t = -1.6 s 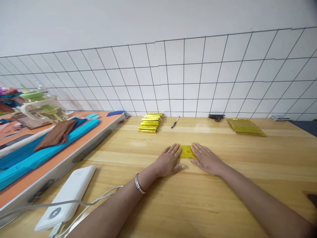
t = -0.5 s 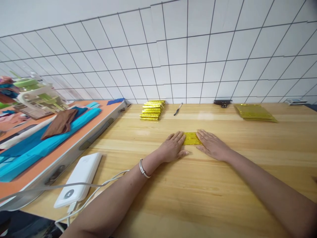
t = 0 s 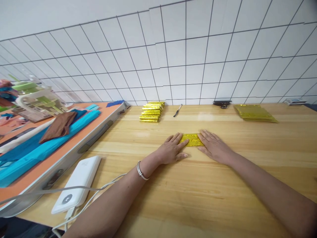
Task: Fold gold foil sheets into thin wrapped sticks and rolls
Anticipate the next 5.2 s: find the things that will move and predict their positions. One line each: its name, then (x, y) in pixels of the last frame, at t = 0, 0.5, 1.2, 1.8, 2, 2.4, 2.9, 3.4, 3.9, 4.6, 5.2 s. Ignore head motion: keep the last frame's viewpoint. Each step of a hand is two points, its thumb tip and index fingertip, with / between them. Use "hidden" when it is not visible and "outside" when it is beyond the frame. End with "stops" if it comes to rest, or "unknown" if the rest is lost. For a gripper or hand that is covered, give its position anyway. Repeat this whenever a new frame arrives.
right hand: (199, 149)/(198, 134) (194, 160)/(190, 143) (194, 154)/(190, 142) (198, 149)/(200, 135) (198, 148)/(200, 134) unknown

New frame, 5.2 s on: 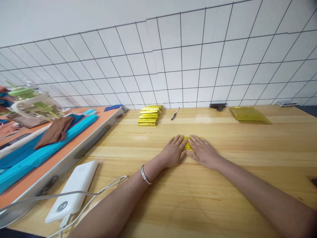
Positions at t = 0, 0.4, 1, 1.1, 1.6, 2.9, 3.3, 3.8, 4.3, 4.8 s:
folded gold foil sheet: (188, 143) (187, 143) (187, 143) (187, 143) (187, 141) (188, 149) stops
left hand: (187, 153)/(188, 141) (185, 152)/(185, 140) (183, 151)/(185, 140) (182, 149)/(185, 140) (179, 145)/(183, 141) (179, 146)/(179, 146) (180, 149)/(180, 150) (178, 155)/(179, 156) (180, 157)/(179, 158) (181, 157)/(183, 156)
right hand: (189, 153)/(189, 139) (193, 153)/(192, 139) (194, 151)/(193, 139) (194, 151)/(193, 139) (195, 146)/(193, 138) (198, 146)/(199, 147) (201, 148)/(198, 149) (203, 150)/(198, 150) (205, 152)/(199, 151) (204, 154)/(198, 151)

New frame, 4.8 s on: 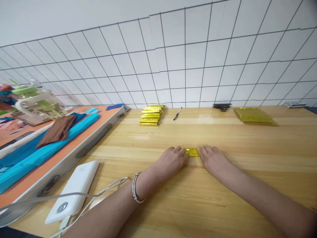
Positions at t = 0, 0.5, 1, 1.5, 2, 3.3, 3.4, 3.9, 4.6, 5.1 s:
folded gold foil sheet: (192, 152) (193, 152) (193, 152) (194, 153) (194, 153) (192, 153) (192, 152) (191, 143) (190, 147) (192, 144)
left hand: (184, 160)/(186, 159) (188, 163)/(192, 159) (185, 163)/(191, 159) (185, 163)/(191, 160) (187, 165)/(192, 157) (176, 156)/(178, 157) (178, 155)/(179, 155) (176, 142)/(178, 142) (178, 154)/(177, 154) (185, 156)/(183, 157)
right hand: (208, 157)/(201, 153) (207, 159)/(201, 153) (210, 163)/(200, 153) (213, 166)/(206, 155) (209, 162)/(204, 155) (215, 159)/(208, 155) (213, 158)/(208, 156) (211, 142)/(203, 138) (205, 150)/(199, 148) (204, 148)/(200, 146)

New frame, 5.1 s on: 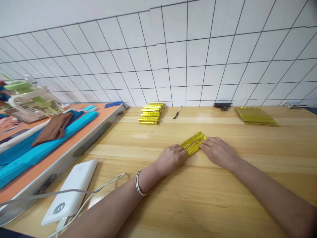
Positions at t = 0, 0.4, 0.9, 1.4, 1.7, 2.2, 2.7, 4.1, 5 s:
left hand: (185, 156)/(183, 157) (188, 158)/(188, 157) (186, 154)/(191, 152) (186, 158)/(192, 156) (187, 156)/(191, 155) (190, 158)/(193, 144) (190, 156)/(193, 147) (190, 144)/(193, 135) (196, 143)/(201, 135)
right hand: (205, 149)/(200, 146) (201, 152)/(194, 152) (204, 147)/(199, 146) (202, 156)/(198, 155) (201, 157)/(199, 157) (201, 157)/(196, 154) (200, 157)/(196, 155) (199, 157)/(191, 156) (200, 156)/(191, 155)

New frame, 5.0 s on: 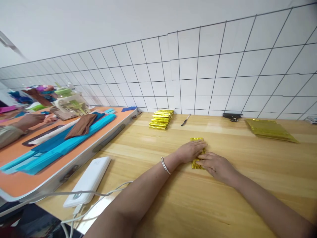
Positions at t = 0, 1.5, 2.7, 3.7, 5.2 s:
left hand: (202, 151)/(207, 144) (206, 146)/(206, 136) (198, 144)/(201, 139) (200, 166)/(205, 162) (211, 185)/(206, 160)
right hand: (205, 165)/(196, 163) (204, 165)/(196, 163) (205, 166)/(196, 163) (203, 165)/(204, 161) (192, 152)/(186, 144)

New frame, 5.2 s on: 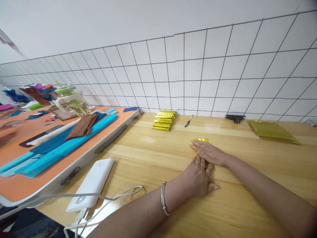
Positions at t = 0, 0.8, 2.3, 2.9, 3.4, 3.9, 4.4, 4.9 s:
left hand: (221, 188)/(214, 163) (227, 205)/(220, 172) (229, 208)/(222, 176) (231, 209)/(223, 177) (231, 208)/(222, 176) (233, 208)/(222, 175) (231, 208)/(223, 177) (211, 181)/(215, 169)
right hand: (198, 154)/(191, 146) (196, 150)/(191, 140) (195, 154)/(192, 141) (194, 149)/(192, 138) (193, 140)/(191, 132) (193, 134)/(193, 132) (203, 139)/(199, 136) (203, 157)/(197, 147)

